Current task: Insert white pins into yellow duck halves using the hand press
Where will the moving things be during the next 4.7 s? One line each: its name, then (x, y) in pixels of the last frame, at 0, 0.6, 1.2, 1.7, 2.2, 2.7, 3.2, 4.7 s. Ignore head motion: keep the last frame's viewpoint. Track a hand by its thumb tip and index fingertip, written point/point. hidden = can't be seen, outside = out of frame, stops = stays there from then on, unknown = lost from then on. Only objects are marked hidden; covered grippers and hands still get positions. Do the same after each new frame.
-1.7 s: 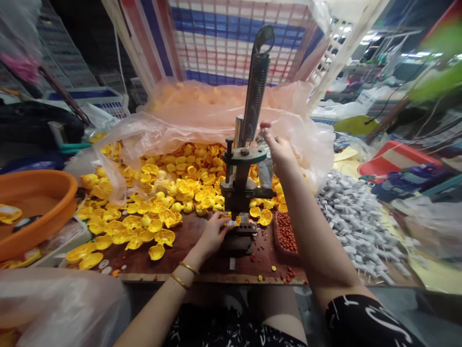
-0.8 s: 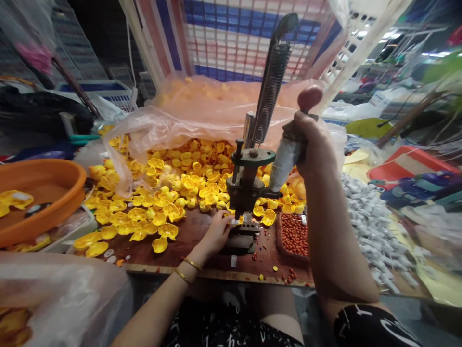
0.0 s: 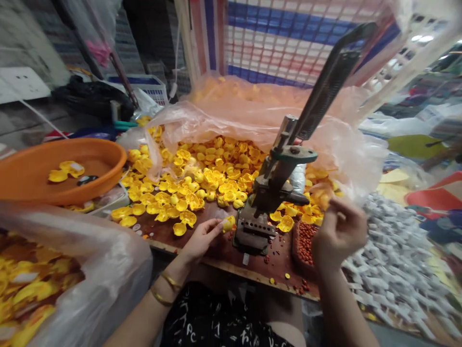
yellow duck shell: (229, 224) (204, 277) (197, 292) hidden hidden hidden hidden hidden
yellow duck shell: (184, 223) (184, 223) (184, 223) (184, 223) (217, 219) (245, 236) (239, 240) (237, 217)
white pin piece: hidden hidden hidden hidden (342, 228) (273, 240) hidden (232, 221)
left hand: (226, 224)/(229, 224) (203, 272)/(205, 277) (204, 284)/(201, 284) (154, 258)/(154, 245) (221, 223)/(214, 215) (250, 224)/(245, 220) (249, 224)/(245, 220) (238, 223)/(238, 221)
right hand: (324, 210)/(326, 201) (212, 285)/(203, 269) (208, 268)/(209, 271) (211, 244)/(206, 239) (343, 226)/(339, 230) (278, 242)/(276, 237) (244, 248)/(241, 249) (242, 227)/(242, 225)

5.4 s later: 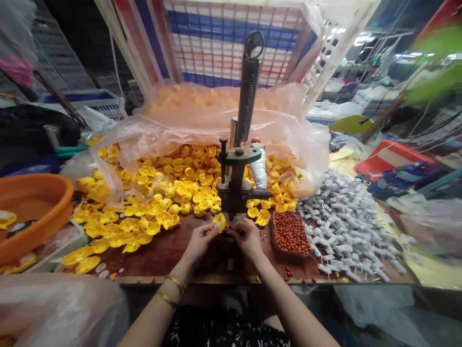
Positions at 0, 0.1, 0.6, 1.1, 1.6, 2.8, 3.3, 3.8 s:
yellow duck shell: (219, 223) (224, 220) (201, 223) (217, 229) (220, 229) (232, 222) (218, 221) hidden
white pin piece: (216, 227) (213, 228) (200, 228) (213, 234) (215, 235) (227, 225) (212, 223) hidden
left hand: (223, 228)/(225, 226) (228, 226)/(227, 222) (205, 228)/(205, 223) (216, 235)/(217, 229) (220, 235)/(221, 227) (230, 227)/(233, 226) (220, 218)/(222, 217) (205, 211)/(200, 200)
right hand: (228, 232)/(230, 234) (236, 224)/(237, 228) (276, 184)/(274, 187) (286, 228)/(282, 230) (227, 239)/(231, 239) (271, 143)/(261, 157) (272, 145)/(262, 155) unknown

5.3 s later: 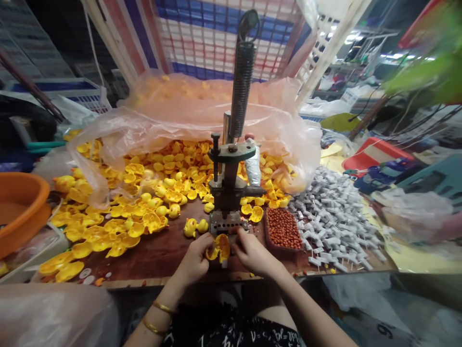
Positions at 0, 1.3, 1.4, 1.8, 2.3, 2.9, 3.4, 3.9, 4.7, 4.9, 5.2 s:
yellow duck shell: (219, 248) (210, 227) (214, 226) (217, 227) (223, 221) (221, 219) hidden hidden hidden hidden hidden
yellow duck shell: (195, 227) (195, 227) (195, 227) (195, 227) (195, 227) (195, 227) (195, 227) (189, 224) (213, 237) stops
white pin piece: hidden (206, 234) (210, 233) (211, 234) (218, 221) hidden hidden hidden hidden hidden hidden
left hand: (205, 261)/(208, 257) (212, 235)/(209, 232) (213, 233)/(210, 231) (214, 234)/(213, 231) (223, 224)/(222, 220) (217, 221)/(216, 216) (185, 231)/(176, 214) (194, 228)/(184, 220) (207, 241)/(212, 232) stops
right hand: (235, 244)/(229, 234) (269, 219)/(267, 224) (247, 231)/(242, 231) (225, 239)/(222, 235) (233, 213)/(235, 218) unknown

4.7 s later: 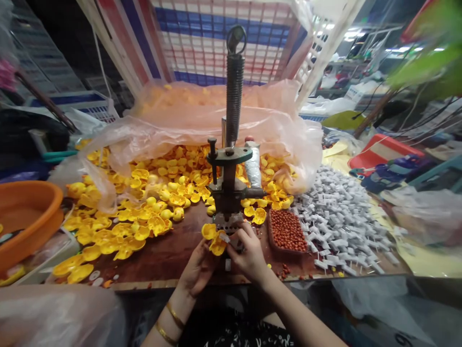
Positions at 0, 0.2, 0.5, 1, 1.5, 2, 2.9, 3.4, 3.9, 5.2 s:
press lever with red knob: (253, 166) (253, 166) (253, 166) (253, 166) (253, 166) (253, 166) (253, 166) (268, 147) (253, 165) (253, 165)
yellow duck shell: (214, 239) (214, 240) (214, 238) (224, 237) (214, 234) (217, 230) (227, 223) (226, 222) hidden hidden
white pin piece: (225, 237) (227, 238) (224, 244) (217, 242) (210, 241) (211, 236) (222, 224) (222, 223) hidden hidden
left hand: (209, 243)/(214, 234) (211, 245)/(216, 234) (210, 244)/(215, 232) (219, 250)/(220, 239) (216, 240)/(212, 240) (215, 235)/(215, 233) (226, 227)/(227, 222) (227, 227)/(226, 225) unknown
right hand: (230, 243)/(231, 245) (230, 244)/(228, 244) (224, 248)/(218, 249) (225, 259)/(216, 250) (278, 229)/(276, 232) (227, 242)/(224, 241) (246, 197)/(245, 201) (268, 140)/(260, 143) (315, 205)/(313, 205) (231, 253)/(225, 253)

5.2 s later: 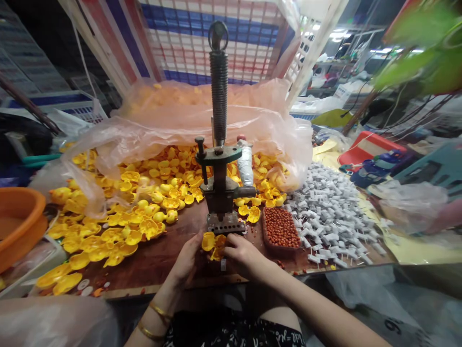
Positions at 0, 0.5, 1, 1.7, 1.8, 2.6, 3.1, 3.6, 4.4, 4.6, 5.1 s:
press lever with red knob: (245, 164) (245, 164) (245, 164) (245, 164) (245, 164) (245, 164) (256, 146) (245, 165) stops
yellow duck shell: (214, 245) (219, 235) (201, 230) (210, 229) (210, 229) (222, 222) (218, 220) hidden hidden hidden hidden
yellow duck shell: hidden hidden hidden hidden hidden hidden hidden hidden (194, 233) (200, 241) (211, 249)
white pin piece: hidden (220, 247) (198, 239) (204, 236) (204, 236) (217, 224) (214, 221) hidden hidden hidden hidden
white pin piece: hidden hidden hidden hidden hidden hidden hidden hidden hidden (291, 205) (224, 253)
left hand: (203, 230)/(211, 242) (225, 258)/(223, 236) (207, 241)/(201, 238) (208, 234)/(209, 228) (208, 234)/(209, 227) (218, 228)/(222, 223) (220, 223)/(221, 224) (159, 231)/(147, 222) (194, 242)/(193, 228) (199, 250)/(200, 236) (203, 262)/(210, 241)
right hand: (226, 254)/(220, 254) (223, 250)/(218, 247) (277, 216)/(275, 217) (217, 240)/(215, 240) (215, 240)/(214, 240) (249, 169)/(246, 175) (260, 132)/(249, 136) (302, 205)/(302, 207) (286, 204)/(292, 209) (283, 205)/(286, 209) (224, 253)/(226, 251)

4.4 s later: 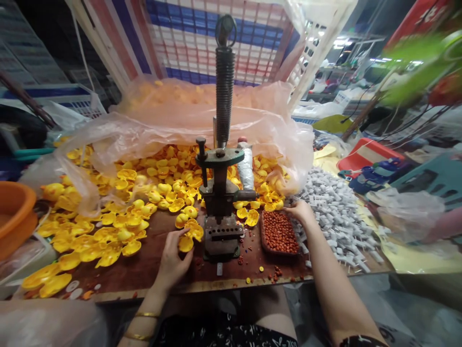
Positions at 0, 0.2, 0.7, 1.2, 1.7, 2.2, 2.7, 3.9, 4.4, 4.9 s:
press lever with red knob: (245, 167) (245, 167) (245, 167) (245, 167) (245, 167) (245, 167) (245, 167) (245, 167) (250, 157) (247, 167)
yellow duck shell: (191, 236) (196, 244) (207, 254) (208, 241) (199, 237) (209, 232) (211, 232) (222, 225) (210, 226) hidden
white pin piece: hidden (290, 210) (221, 258) (218, 248) (198, 240) (203, 237) (205, 238) (215, 227) (205, 229) hidden
left hand: (190, 245)/(190, 231) (195, 254)/(197, 239) (199, 268)/(207, 245) (217, 254)/(210, 232) (205, 240)/(201, 233) (205, 238)/(204, 233) (207, 237)/(208, 232) (219, 230)/(220, 224) (215, 227)/(215, 224) (185, 240)/(177, 229)
right hand: (284, 208)/(290, 214) (283, 209)/(285, 213) (221, 258)/(223, 255) (218, 245)/(223, 240) (268, 224)/(266, 224) (237, 236)/(233, 234) (218, 243)/(215, 244) (254, 132)/(243, 143) (255, 133)/(244, 140) (296, 211)/(299, 215)

